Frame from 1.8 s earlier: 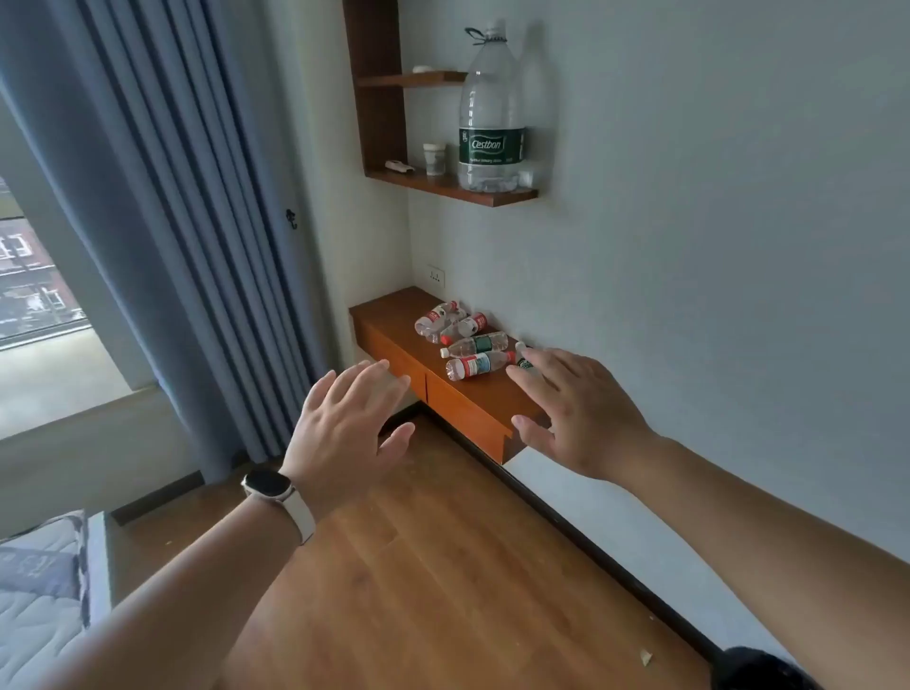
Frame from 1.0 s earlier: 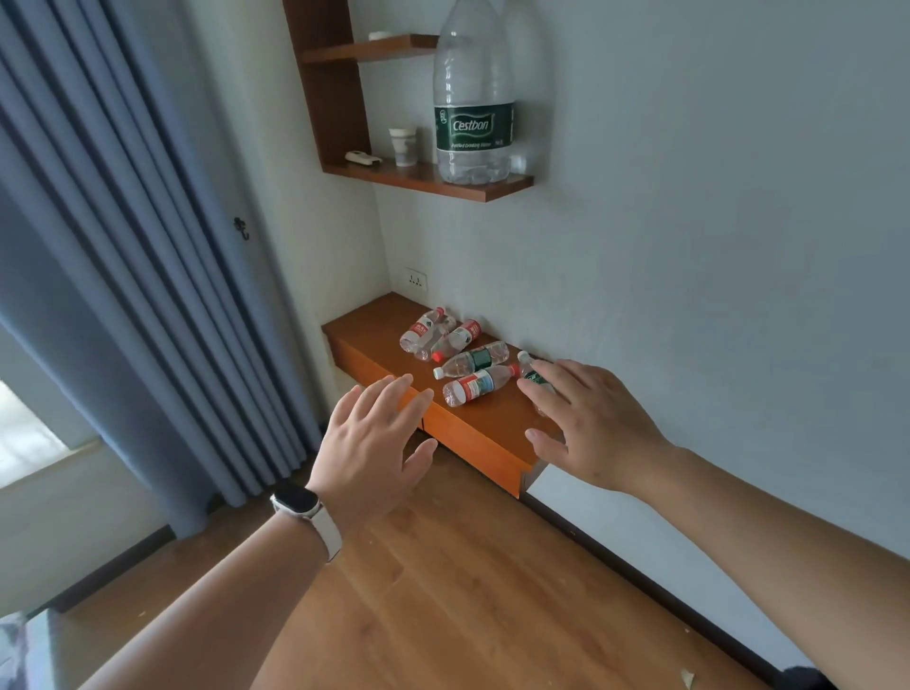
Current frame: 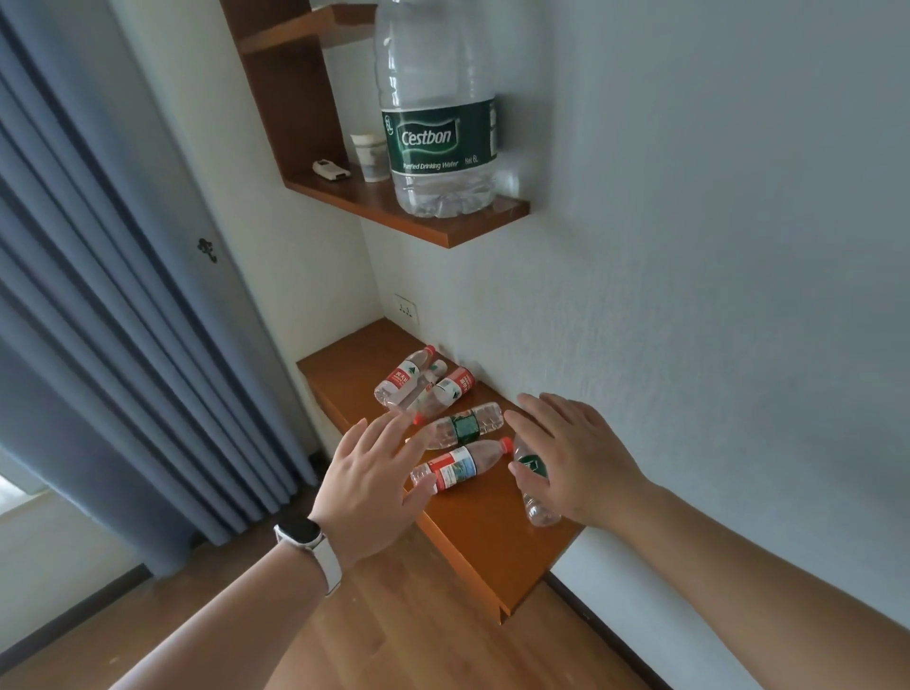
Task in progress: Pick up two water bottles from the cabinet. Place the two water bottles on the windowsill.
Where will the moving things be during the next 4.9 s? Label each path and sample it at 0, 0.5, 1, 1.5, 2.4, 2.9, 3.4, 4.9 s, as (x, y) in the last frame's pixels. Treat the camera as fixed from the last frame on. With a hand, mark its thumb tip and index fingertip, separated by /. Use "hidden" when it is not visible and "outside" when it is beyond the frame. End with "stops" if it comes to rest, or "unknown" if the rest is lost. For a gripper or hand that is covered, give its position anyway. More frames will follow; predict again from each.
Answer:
red-capped bottle with blue and red label: (459, 465) (459, 465) (459, 465) (471, 460) (467, 457) (391, 444) (266, 476) outside
white-capped bottle with dark green label: (533, 477) (533, 477) (533, 477) (528, 462) (527, 446) (447, 419) (335, 434) (20, 424)
left hand: (433, 477)/(424, 435) (441, 414)/(445, 388) (456, 438)/(462, 414) (463, 460)/(460, 441) (478, 448)/(467, 436) (405, 440)/(387, 429) (279, 471)/(256, 461) outside
right hand: (513, 463)/(515, 421) (498, 421)/(506, 393) (510, 431)/(527, 409) (522, 462)/(547, 453) (514, 446)/(531, 438) (441, 427)/(447, 415) (327, 448)/(335, 431) (14, 438)/(18, 420)

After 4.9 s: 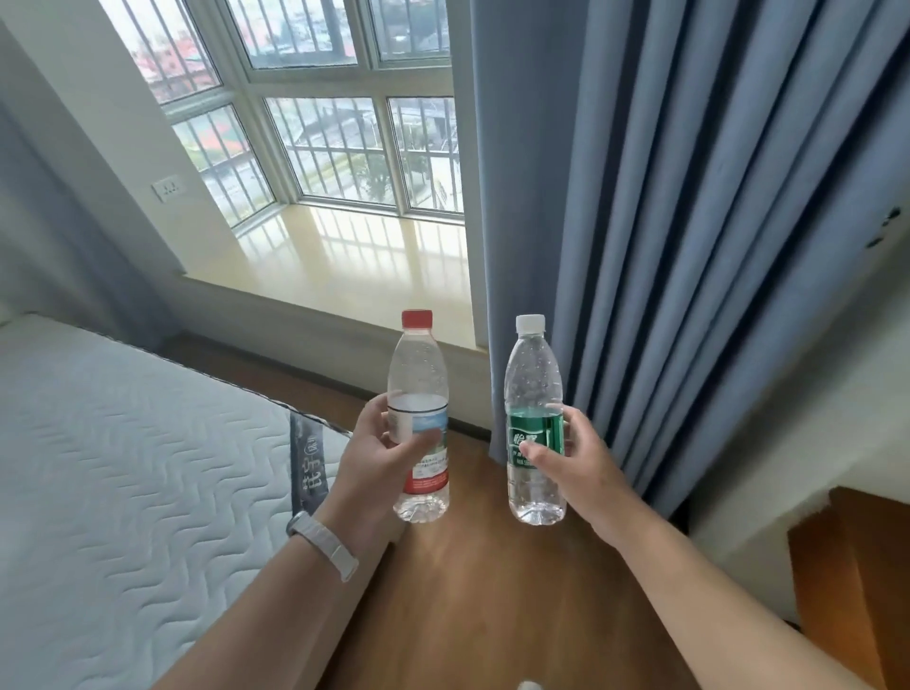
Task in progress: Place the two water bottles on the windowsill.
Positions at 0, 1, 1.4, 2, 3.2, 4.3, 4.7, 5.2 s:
red-capped bottle with blue and red label: (418, 420) (319, 306) (285, 279) (283, 227) (194, 201) (136, 198) (131, 189) (135, 195)
white-capped bottle with dark green label: (535, 423) (416, 287) (365, 240) (347, 207) (265, 186) (201, 186) (193, 174) (188, 180)
left hand: (442, 438)/(415, 397) (328, 309)/(313, 294) (292, 279)/(278, 268) (288, 221)/(277, 218) (200, 194)/(186, 191) (143, 194)/(131, 191) (141, 187)/(125, 184) (144, 195)/(130, 192)
right hand: (522, 444)/(535, 411) (407, 301)/(416, 280) (355, 248)/(367, 233) (341, 214)/(344, 198) (260, 187)/(260, 182) (194, 183)/(200, 185) (189, 172)/(192, 173) (186, 184)/(186, 177)

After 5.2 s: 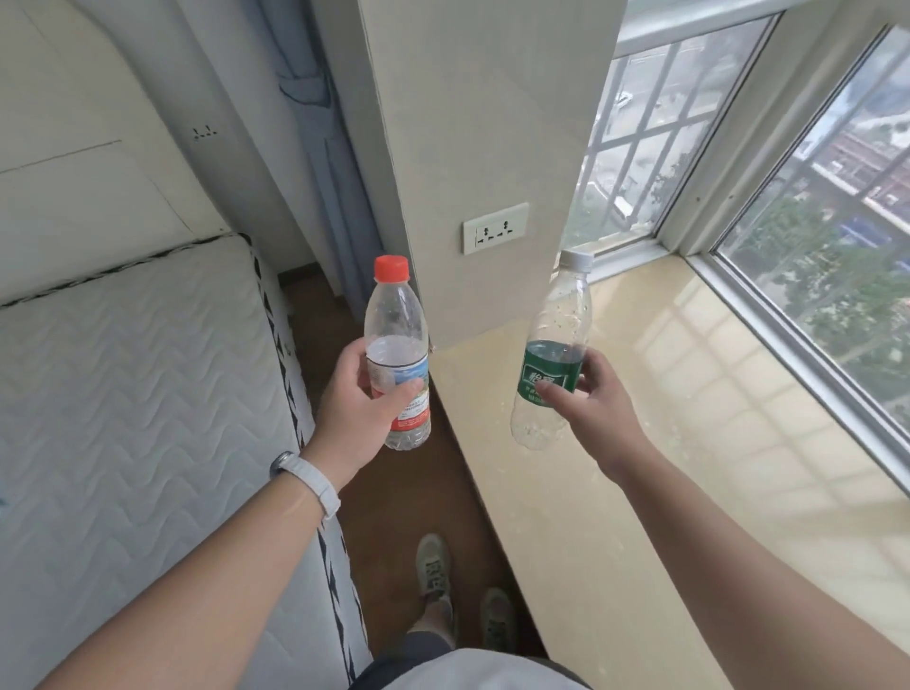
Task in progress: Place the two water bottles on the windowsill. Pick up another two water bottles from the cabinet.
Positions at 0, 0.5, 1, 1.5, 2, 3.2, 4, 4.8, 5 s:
red-capped bottle with blue and red label: (398, 356) (415, 302) (479, 313) (508, 313) (518, 302) (519, 304) (519, 304) (519, 304) hidden
white-capped bottle with dark green label: (552, 356) (535, 322) (555, 322) (561, 316) (552, 301) (546, 304) stops
left hand: (417, 385)/(391, 345) (429, 334)/(412, 304) (487, 340)/(473, 313) (515, 337)/(497, 313) (525, 324)/(505, 302) (522, 339)/(517, 323) (532, 358)/(546, 333) outside outside
right hand: (540, 384)/(553, 352) (515, 341)/(532, 317) (540, 337)/(558, 314) (545, 331)/(564, 314) (538, 316)/(556, 295) (576, 329)/(583, 309) (608, 390)/(631, 374) outside outside

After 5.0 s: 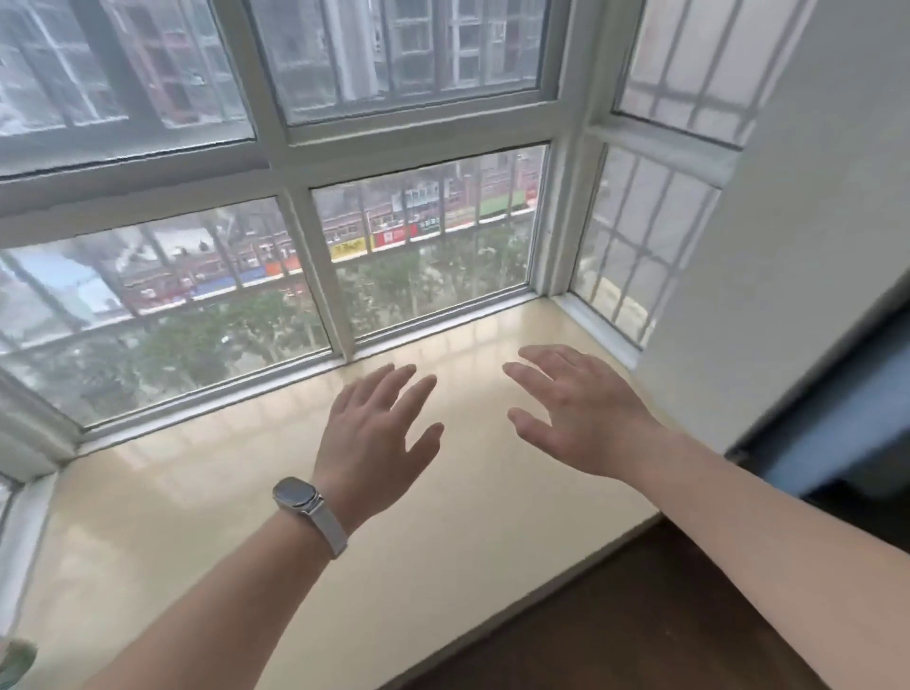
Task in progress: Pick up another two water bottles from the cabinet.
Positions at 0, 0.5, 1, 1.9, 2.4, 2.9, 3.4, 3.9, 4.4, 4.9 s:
left hand: (433, 427)/(424, 387) (772, 392)/(755, 354) outside outside outside outside outside outside outside outside
right hand: (514, 412)/(516, 378) (882, 424)/(876, 397) outside outside outside outside outside outside outside outside

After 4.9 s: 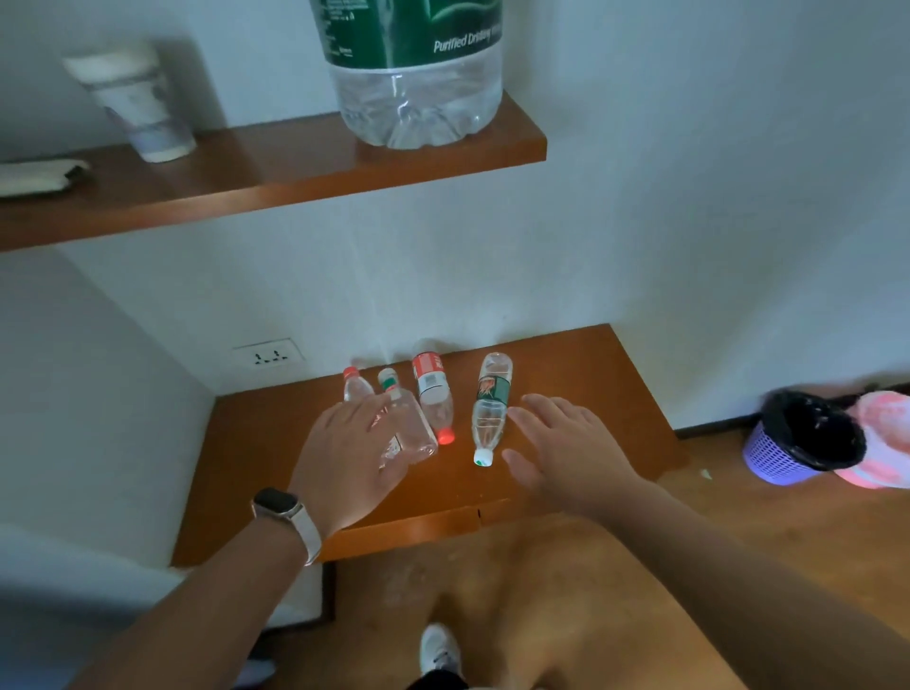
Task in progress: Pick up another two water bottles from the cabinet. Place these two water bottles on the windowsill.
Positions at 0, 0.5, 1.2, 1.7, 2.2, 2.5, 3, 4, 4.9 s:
red-capped bottle with red and white label: (434, 394) (434, 394) (434, 394) (436, 390) (441, 391) (443, 383) (434, 365) (382, 368) (185, 661)
white-capped bottle with green picture label: (492, 405) (492, 405) (492, 405) (491, 405) (492, 407) (493, 407) (486, 385) (449, 334) (271, 524)
left hand: (410, 457)/(401, 417) (372, 415)/(365, 389) (421, 391)/(417, 377) (448, 374)/(429, 352) (456, 376)/(431, 355) (457, 364)/(432, 345) (445, 347)/(419, 321) (394, 348)/(356, 332) (203, 636)/(117, 658)
right hand: (502, 452)/(506, 408) (442, 400)/(449, 371) (486, 403)/(499, 393) (489, 388)/(517, 385) (481, 389)/(501, 392) (482, 390)/(502, 391) (481, 369)/(487, 366) (440, 336)/(440, 304) (268, 542)/(234, 501)

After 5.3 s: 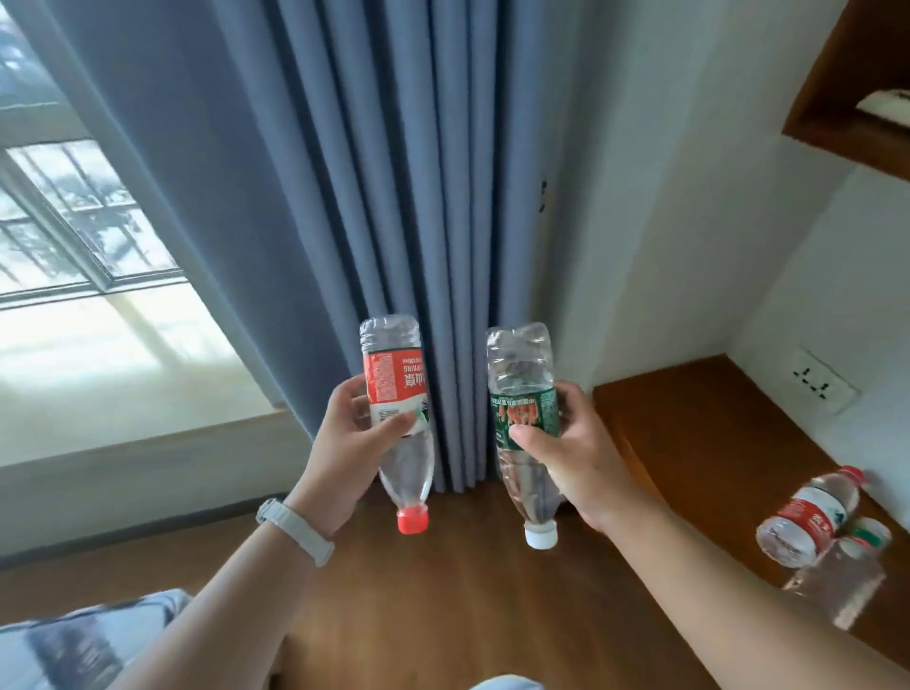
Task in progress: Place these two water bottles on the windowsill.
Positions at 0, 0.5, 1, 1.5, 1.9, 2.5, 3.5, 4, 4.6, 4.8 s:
red-capped bottle with red and white label: (400, 420) (107, 448) outside (1, 342) outside outside outside outside outside outside
white-capped bottle with green picture label: (526, 431) (264, 404) (138, 369) (109, 291) (37, 292) outside outside outside outside outside
left hand: (418, 419)/(390, 384) (119, 437)/(80, 411) outside (12, 322)/outside outside outside outside outside outside outside
right hand: (509, 430)/(526, 394) (243, 408)/(261, 370) (110, 374)/(134, 343) (100, 297)/(93, 267) (29, 297)/(21, 272) outside outside outside outside outside

